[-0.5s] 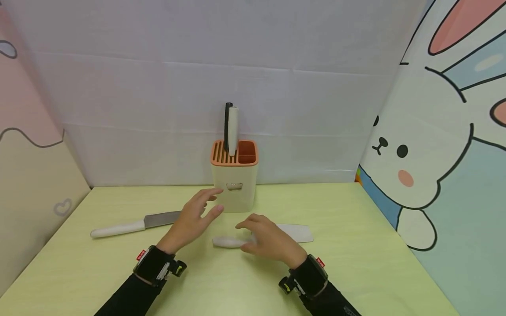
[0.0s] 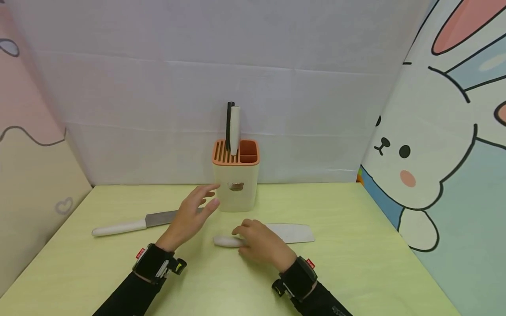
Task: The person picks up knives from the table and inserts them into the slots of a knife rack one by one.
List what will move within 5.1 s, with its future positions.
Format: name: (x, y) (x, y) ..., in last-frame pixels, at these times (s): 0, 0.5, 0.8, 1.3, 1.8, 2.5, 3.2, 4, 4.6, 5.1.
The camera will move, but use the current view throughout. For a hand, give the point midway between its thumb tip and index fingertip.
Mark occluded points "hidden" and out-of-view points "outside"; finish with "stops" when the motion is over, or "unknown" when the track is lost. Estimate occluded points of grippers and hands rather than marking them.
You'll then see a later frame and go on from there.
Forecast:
all-white broad-bladed knife: (265, 234) (265, 235) (266, 235) (267, 232) (271, 226) (270, 218) (272, 211) (265, 211) (256, 213) (254, 215)
right hand: (235, 243) (236, 241) (236, 242) (239, 236) (246, 221) (251, 213) (253, 203) (258, 193) (253, 193) (253, 194)

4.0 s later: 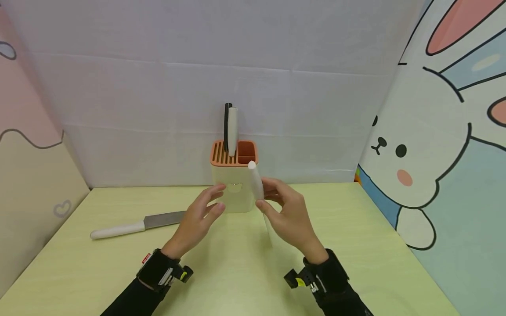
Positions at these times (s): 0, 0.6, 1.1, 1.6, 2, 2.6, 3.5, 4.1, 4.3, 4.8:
all-white broad-bladed knife: (263, 211) (254, 213) (252, 215) (253, 215) (252, 215) (253, 215) stops
left hand: (223, 196) (225, 197) (226, 196) (231, 186) (242, 172) (253, 169) (259, 171) (260, 171) (260, 171) (258, 167)

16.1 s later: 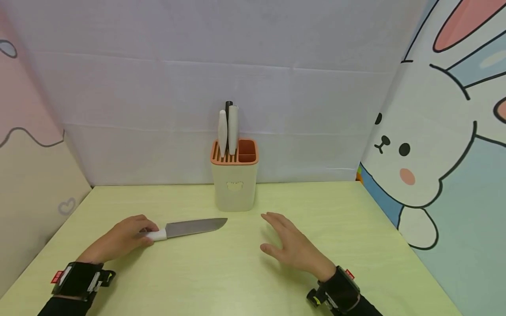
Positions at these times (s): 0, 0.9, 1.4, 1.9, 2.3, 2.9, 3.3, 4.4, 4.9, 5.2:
steel-bladed knife with white handle: (170, 230) (195, 232) (211, 231) (227, 234) (242, 236) (255, 238) (260, 239) stops
left hand: (155, 237) (181, 241) (196, 239) (214, 241) (228, 243) (241, 245) (246, 245) (243, 227) (232, 206) (224, 201)

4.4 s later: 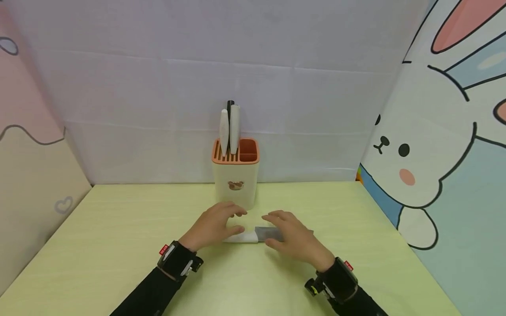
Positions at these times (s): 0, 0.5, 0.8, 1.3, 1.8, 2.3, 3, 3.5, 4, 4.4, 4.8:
steel-bladed knife with white handle: (260, 234) (260, 234) (260, 234) (261, 235) (262, 234) (261, 225) (260, 206) (257, 202) (253, 200) stops
left hand: (244, 223) (234, 201) (226, 196) (222, 193) (220, 191) (214, 186) (213, 183) (215, 183) (216, 184) stops
right hand: (263, 230) (242, 233) (234, 238) (235, 237) (235, 236) (236, 222) (239, 199) (244, 185) (250, 175) stops

